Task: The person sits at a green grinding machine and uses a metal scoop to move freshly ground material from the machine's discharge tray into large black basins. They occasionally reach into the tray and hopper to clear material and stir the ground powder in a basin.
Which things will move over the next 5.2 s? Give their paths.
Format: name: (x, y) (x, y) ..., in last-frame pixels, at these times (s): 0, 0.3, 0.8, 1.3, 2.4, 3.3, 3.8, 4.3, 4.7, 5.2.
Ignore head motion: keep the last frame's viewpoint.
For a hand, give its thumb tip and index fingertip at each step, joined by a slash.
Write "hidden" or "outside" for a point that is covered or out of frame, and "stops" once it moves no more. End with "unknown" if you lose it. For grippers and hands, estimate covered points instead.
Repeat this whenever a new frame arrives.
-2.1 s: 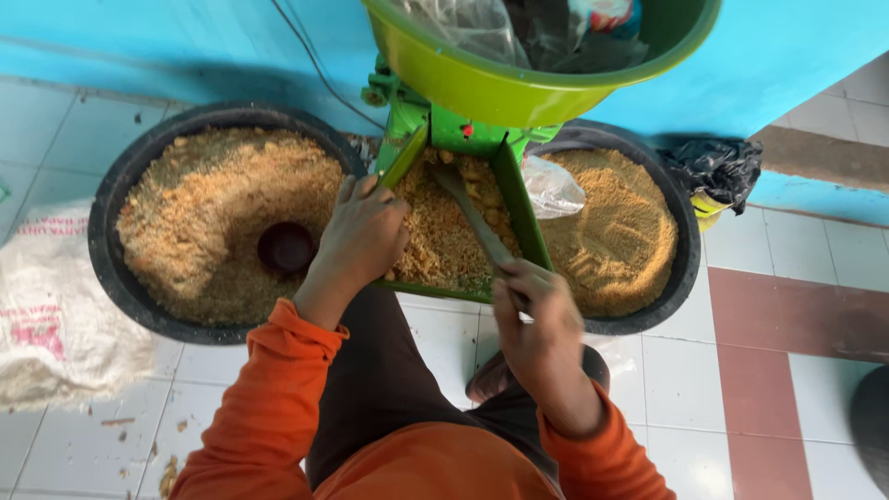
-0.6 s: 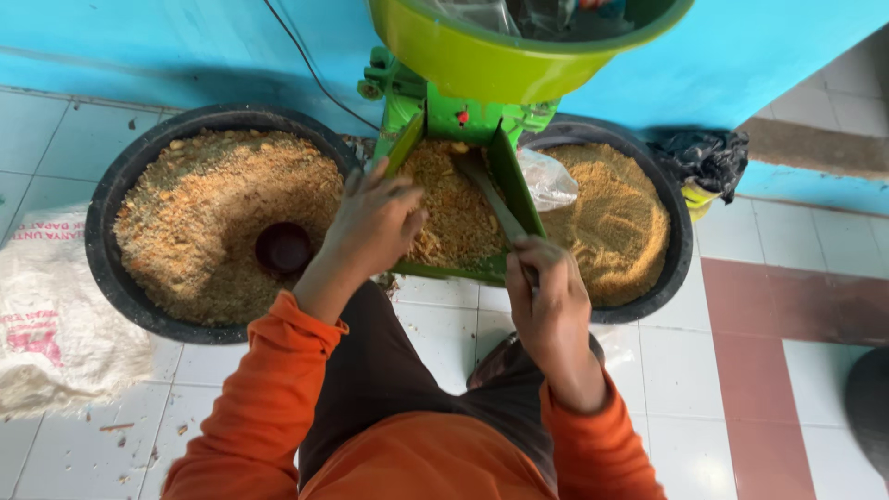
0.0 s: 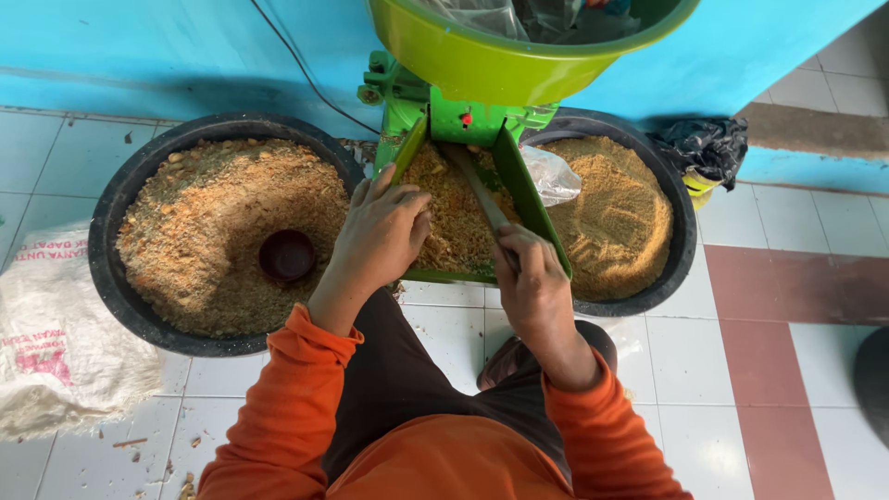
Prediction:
long wooden spatula: (489, 206) (545, 235) (533, 227) (512, 215) (499, 205) (492, 227) (494, 223) (489, 216) (549, 255) (517, 222)
left hand: (424, 217)/(424, 197) (433, 231)/(428, 219) (435, 240)/(430, 239) (429, 237)/(429, 236) (427, 231)/(424, 225) (378, 233)/(377, 234) (382, 228)/(380, 234) (388, 191)/(389, 200) (441, 155)/(438, 163) (388, 222)/(393, 213)
right hand: (495, 251)/(511, 245) (593, 292)/(616, 287) (559, 269)/(577, 268) (524, 261)/(540, 260) (508, 254)/(521, 252) (526, 273)/(543, 267) (505, 258)/(523, 255) (498, 265)/(512, 261) (572, 304)/(591, 299) (527, 260)/(541, 258)

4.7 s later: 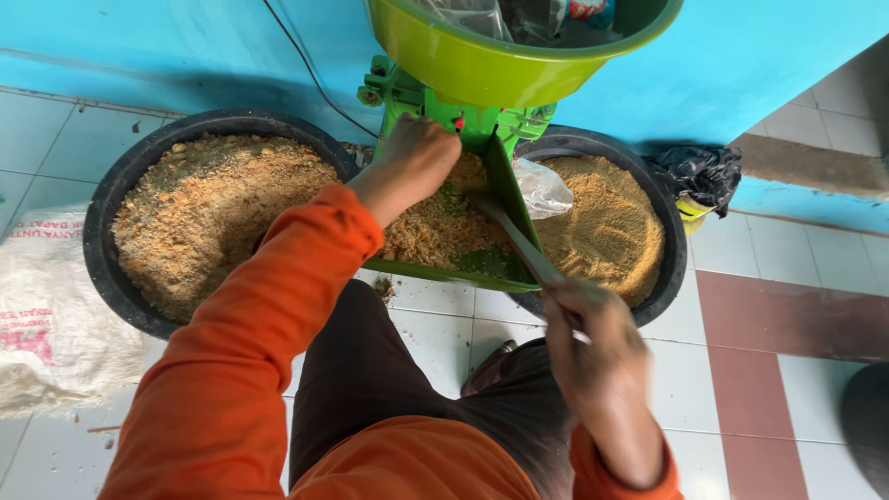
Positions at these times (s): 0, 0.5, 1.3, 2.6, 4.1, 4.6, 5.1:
long wooden spatula: (528, 254) (500, 222) (540, 267) (538, 269) (491, 213) (480, 241) (538, 229)
left hand: (435, 158)/(432, 166) (377, 217)/(383, 209) (396, 204)/(383, 201) (408, 168)/(406, 171) (414, 222)/(402, 227) (375, 246)/(366, 239) (423, 185)/(414, 192)
right hand: (547, 303)/(565, 299) (508, 260)/(521, 259) (579, 328)/(607, 329) (559, 339)/(589, 337) (502, 265)/(514, 260) (515, 287)/(534, 285) (607, 283)/(626, 286)

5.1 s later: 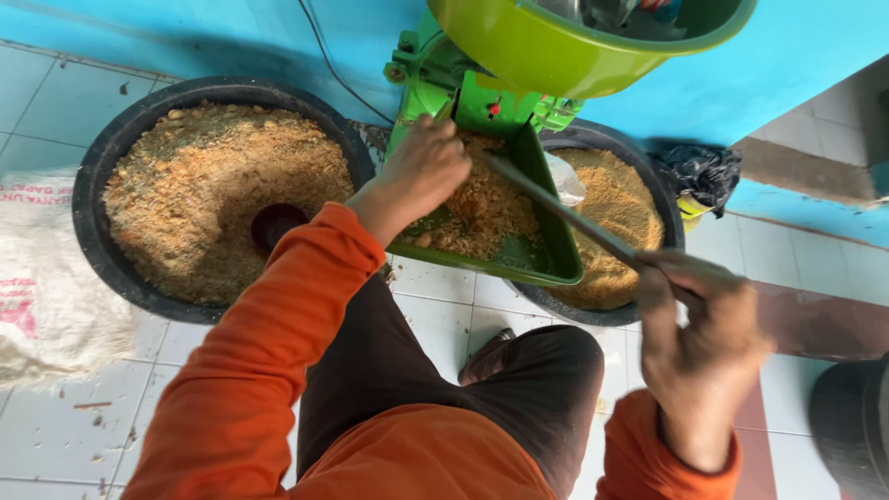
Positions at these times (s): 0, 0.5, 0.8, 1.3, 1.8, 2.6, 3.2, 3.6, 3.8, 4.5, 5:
long wooden spatula: (581, 225) (509, 227) (516, 207) (552, 245) (526, 262) (518, 200) (568, 266) (521, 224) (548, 250) (520, 220) (562, 241)
left hand: (446, 172)/(437, 178) (385, 212)/(377, 221) (395, 197)/(383, 205) (412, 187)/(410, 190) (402, 173)/(396, 172) (233, 437)/(226, 415) (375, 229)/(374, 218) (373, 218)/(371, 220) (379, 215)/(379, 217) (424, 206)/(420, 200) (432, 179)/(435, 175)
right hand: (649, 283)/(670, 288) (531, 265)/(551, 263) (530, 247)/(546, 246) (583, 307)/(607, 305) (565, 335)/(587, 330) (525, 232)/(542, 232) (616, 309)/(636, 297) (537, 279)/(554, 274) (592, 308)/(617, 310) (543, 280)/(568, 281) (589, 310)/(618, 314)

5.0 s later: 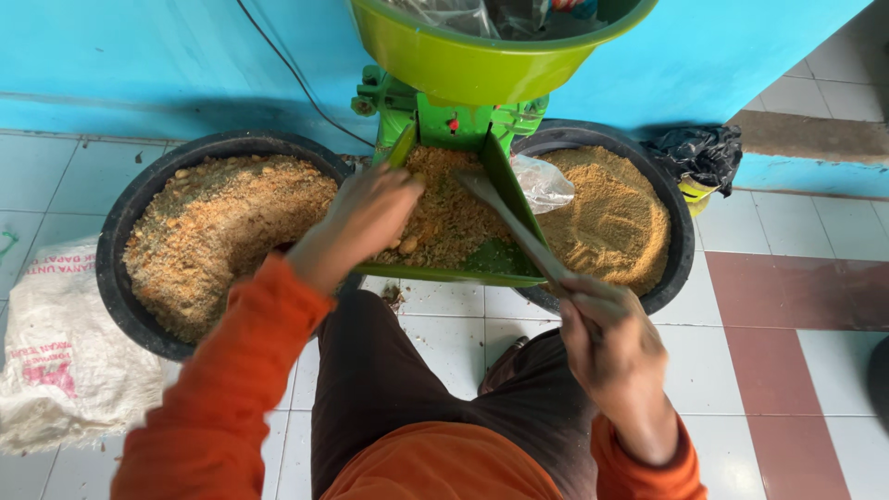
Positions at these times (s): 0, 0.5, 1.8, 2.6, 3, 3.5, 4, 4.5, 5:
long wooden spatula: (525, 239) (517, 241) (490, 211) (496, 252) (445, 231) (459, 265) (492, 270) (503, 265) (466, 206)
small pale lump of feed: hidden hidden hidden hidden hidden hidden (482, 155) (462, 170) (500, 220)
left hand: (409, 198)/(412, 194) (402, 208)/(404, 208) (407, 232)/(402, 238) (410, 231)/(403, 237) (412, 227)/(408, 231) (464, 168)/(457, 172) (478, 159)/(483, 156) (458, 175)/(469, 166) (491, 234)/(496, 213)
right hand: (563, 304)/(588, 303) (545, 296)/(568, 292) (502, 261)/(513, 256) (534, 317)/(548, 308) (454, 287)/(460, 278) (469, 337)/(477, 321) (524, 339)/(539, 330) (549, 316)/(560, 312) (500, 236)/(511, 218)

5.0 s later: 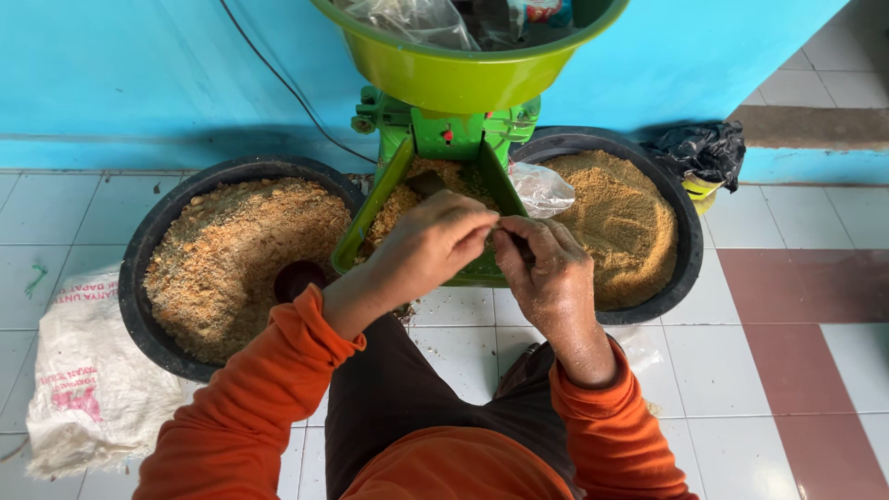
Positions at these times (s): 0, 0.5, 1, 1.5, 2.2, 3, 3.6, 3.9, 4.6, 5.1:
long wooden spatula: (463, 211) (460, 213) (469, 207) (500, 198) (466, 228) (468, 204) (448, 214) (470, 208) (464, 199) (471, 197)
small pale lump of feed: (496, 222) (505, 218) (513, 215) hidden hidden hidden hidden hidden hidden hidden
left hand: (488, 236)/(491, 216) (495, 243)/(500, 215) (501, 225)/(508, 208) (447, 179)/(449, 163) (418, 222)/(415, 223) (426, 234)/(418, 235) (437, 237)/(414, 247) (438, 239)/(413, 251) (441, 237)/(422, 247) (441, 244)/(431, 249)
right hand: (497, 237)/(506, 220) (501, 229)/(509, 215) (527, 219)/(515, 214) (534, 210)/(550, 204) (465, 279)/(502, 258) (474, 245)/(483, 235) (454, 250)/(458, 237) (480, 247)/(480, 231) (467, 232)/(465, 216) (479, 227)/(475, 208)

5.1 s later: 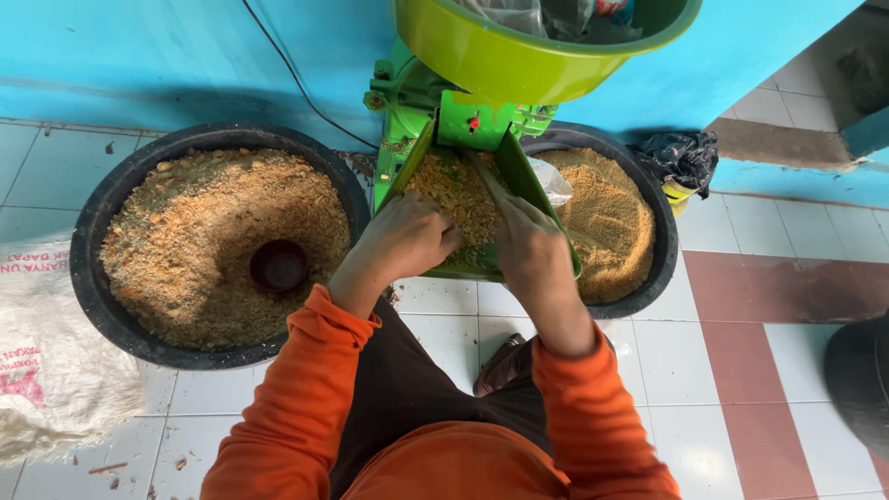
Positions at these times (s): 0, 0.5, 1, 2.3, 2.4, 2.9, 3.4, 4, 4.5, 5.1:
long wooden spatula: (496, 190) (549, 245) (531, 224) (594, 250) (600, 267) (538, 230) (497, 199) (546, 238) (503, 206) (502, 220)
left hand: (456, 236)/(442, 239) (459, 231)/(436, 241) (443, 237)/(432, 243) (423, 219)/(425, 217) (435, 192)/(436, 187) (384, 234)/(382, 240) (390, 229)/(384, 233) (435, 153)/(424, 161) (424, 208)/(421, 202) (430, 222)/(418, 224)
right hand: (503, 222)/(499, 202) (586, 303)/(587, 278) (558, 265)/(560, 250) (645, 287)/(677, 286) (652, 307)/(688, 306) (575, 275)/(597, 263) (509, 244)/(525, 240) (574, 292)/(592, 286) (517, 252)/(529, 246) (520, 268)/(529, 260)

